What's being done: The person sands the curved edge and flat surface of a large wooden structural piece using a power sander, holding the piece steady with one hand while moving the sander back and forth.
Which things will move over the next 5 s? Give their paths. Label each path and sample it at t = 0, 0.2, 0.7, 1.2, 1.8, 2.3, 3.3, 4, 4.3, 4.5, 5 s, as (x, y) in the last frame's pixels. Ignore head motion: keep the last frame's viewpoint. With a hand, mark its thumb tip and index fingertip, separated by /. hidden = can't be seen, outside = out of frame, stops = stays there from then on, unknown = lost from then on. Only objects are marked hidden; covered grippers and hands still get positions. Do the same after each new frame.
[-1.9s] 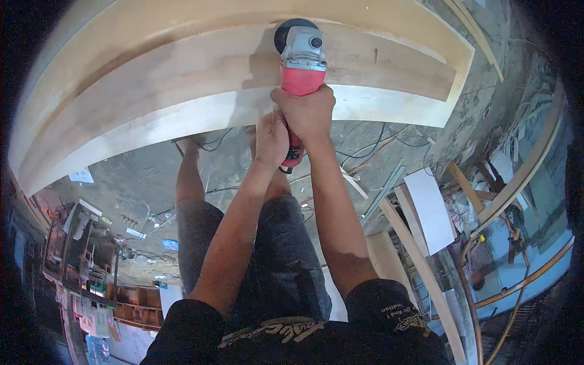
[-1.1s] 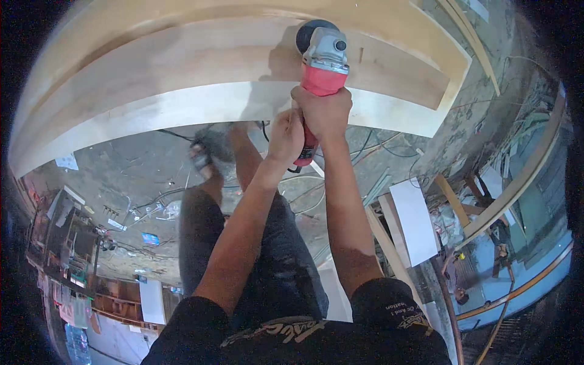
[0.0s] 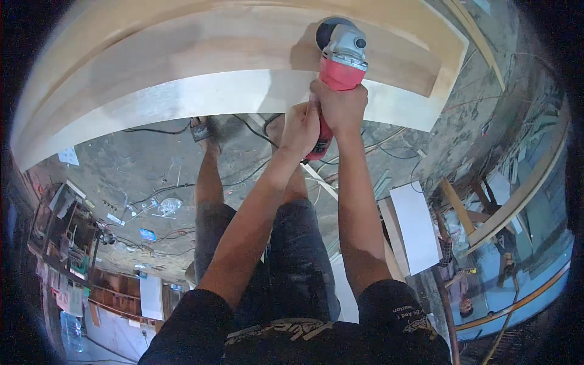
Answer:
red and silver power sander: (339, 82) (321, 73) (280, 69) (309, 64) (246, 59) (289, 68) (362, 72) (327, 65) (349, 69) (358, 67) (381, 78)
left hand: (314, 95)/(318, 114) (298, 91)/(303, 107) (256, 88)/(279, 102) (286, 83)/(306, 99) (259, 88)/(260, 83) (291, 93)/(292, 93) (343, 89)/(353, 100) (326, 89)/(330, 86) (338, 89)/(348, 96) (344, 84)/(356, 92) (364, 93)/(371, 103)
right hand: (317, 80)/(329, 87) (298, 72)/(314, 75) (258, 73)/(275, 72) (288, 67)/(305, 66) (235, 66)/(256, 57) (277, 73)/(295, 70) (353, 72)/(361, 75) (322, 69)/(336, 68) (342, 72)/(352, 72) (352, 69)/(360, 69) (378, 80)/(383, 82)

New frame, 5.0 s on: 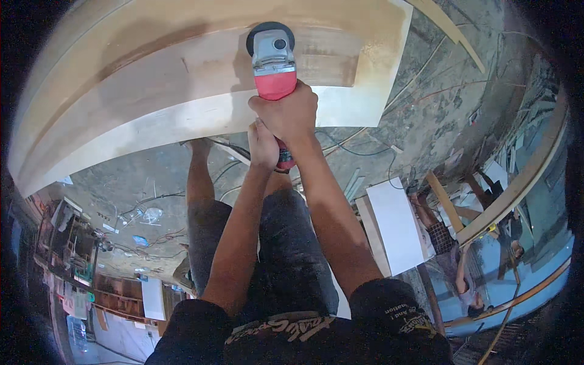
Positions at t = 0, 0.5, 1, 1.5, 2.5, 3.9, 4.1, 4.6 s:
red and silver power sander: (276, 89) (303, 94) (312, 80) (292, 85) (323, 83) (294, 74) (319, 75) (354, 80)
left hand: (258, 110)/(280, 115) (281, 111)/(301, 116) (231, 81)/(225, 74) (177, 49)/(161, 35) stops
right hand: (261, 96)/(276, 94) (288, 97)/(302, 97) (296, 84)/(309, 83) (273, 93)/(292, 85) (304, 85)/(316, 81) (276, 81)/(294, 74) (301, 78)/(315, 75) (334, 78)/(344, 79)

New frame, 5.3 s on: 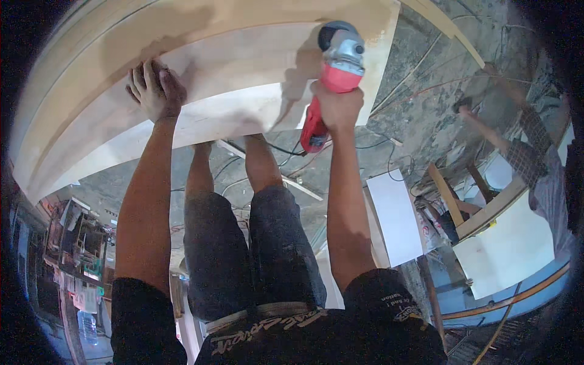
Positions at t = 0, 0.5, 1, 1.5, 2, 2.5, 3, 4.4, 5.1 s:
red and silver power sander: (338, 84) (320, 107) (332, 111) (334, 111) (348, 79) (316, 128) (349, 94) (349, 87) (328, 114)
right hand: (315, 82)/(326, 82) (300, 108)/(314, 107) (310, 110)/(321, 110) (313, 115)/(320, 114) (328, 79)/(340, 75) (293, 132)/(308, 127) (326, 94)/(336, 92) (327, 88)/(339, 83) (308, 116)/(316, 111)

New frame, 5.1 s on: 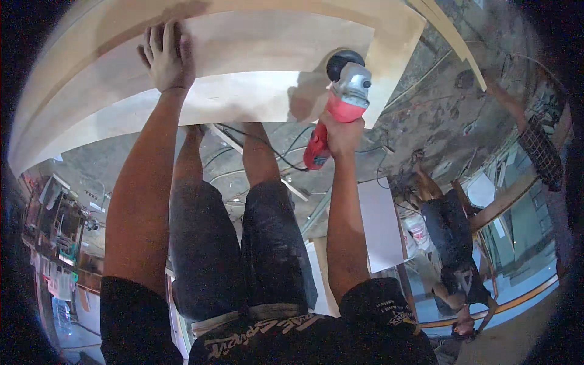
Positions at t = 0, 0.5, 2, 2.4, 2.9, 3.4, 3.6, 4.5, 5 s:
red and silver power sander: (343, 110) (315, 98) (56, 159) hidden hidden hidden hidden (23, 176) (23, 181)
left hand: (189, 31)/(174, 13) (111, 55)/(95, 47) (218, 236)/(220, 230) (182, 241)/(185, 235) (86, 248)/(85, 241) (37, 239)/(36, 232) (30, 218)/(31, 212) unknown
right hand: (323, 110)/(330, 106) (292, 101)/(304, 95) (36, 150)/(46, 147) unknown

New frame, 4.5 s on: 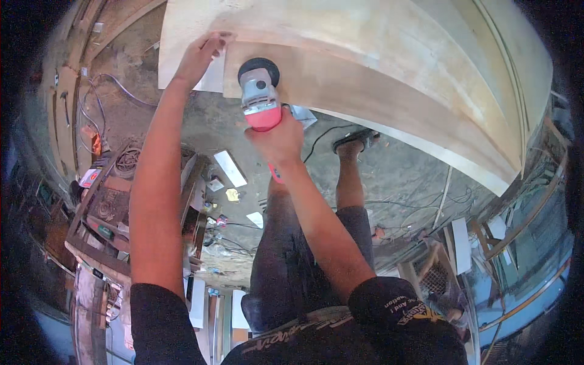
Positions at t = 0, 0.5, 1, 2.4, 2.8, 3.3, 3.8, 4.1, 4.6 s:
red and silver power sander: (264, 117) (240, 126) (262, 116) (267, 121) (326, 135) (278, 118) (313, 126) (278, 121) (305, 126)
left hand: (217, 33)/(223, 30) (208, 21)/(222, 20) (226, 24)/(250, 39) (237, 22)/(249, 35) (245, 45)/(244, 37) (238, 41)/(241, 36) (237, 38)/(236, 33) (231, 41)/(235, 32) (228, 42)/(224, 31)
right hand: (251, 128)/(271, 115) (234, 138)/(253, 124) (257, 131)/(273, 118) (265, 136)/(282, 124) (311, 141)/(324, 132) (277, 132)/(291, 120) (303, 135)/(317, 123) (275, 136)/(292, 123) (303, 142)/(316, 132)

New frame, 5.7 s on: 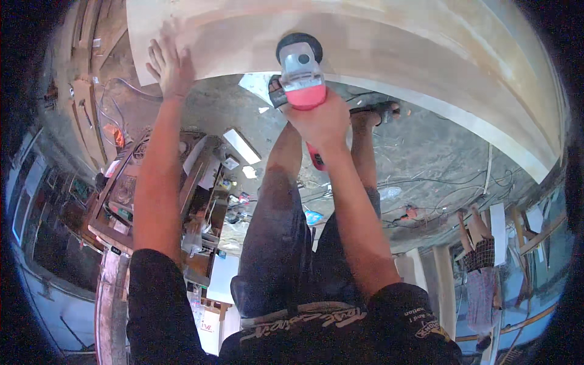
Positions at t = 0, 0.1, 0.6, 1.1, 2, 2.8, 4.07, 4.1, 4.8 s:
red and silver power sander: (306, 98) (283, 88) (209, 96) (254, 98) (313, 100) (338, 99) (390, 108) (388, 106) (441, 130)
left hand: (191, 46)/(166, 32) (165, 60)/(143, 50) (162, 100)/(170, 86) (230, 108)/(256, 99) (291, 105)/(310, 101) (317, 101)/(327, 91) (377, 112)/(377, 103) (370, 108)/(377, 104) (428, 125)/(427, 127)
right hand: (293, 105)/(310, 96) (266, 99)/(287, 90) (204, 111)/(225, 100) (240, 104)/(262, 94) (297, 105)/(317, 98) (336, 103)/(352, 100) (394, 116)/(403, 114) (392, 114)/(402, 112) (438, 126)/(441, 127)

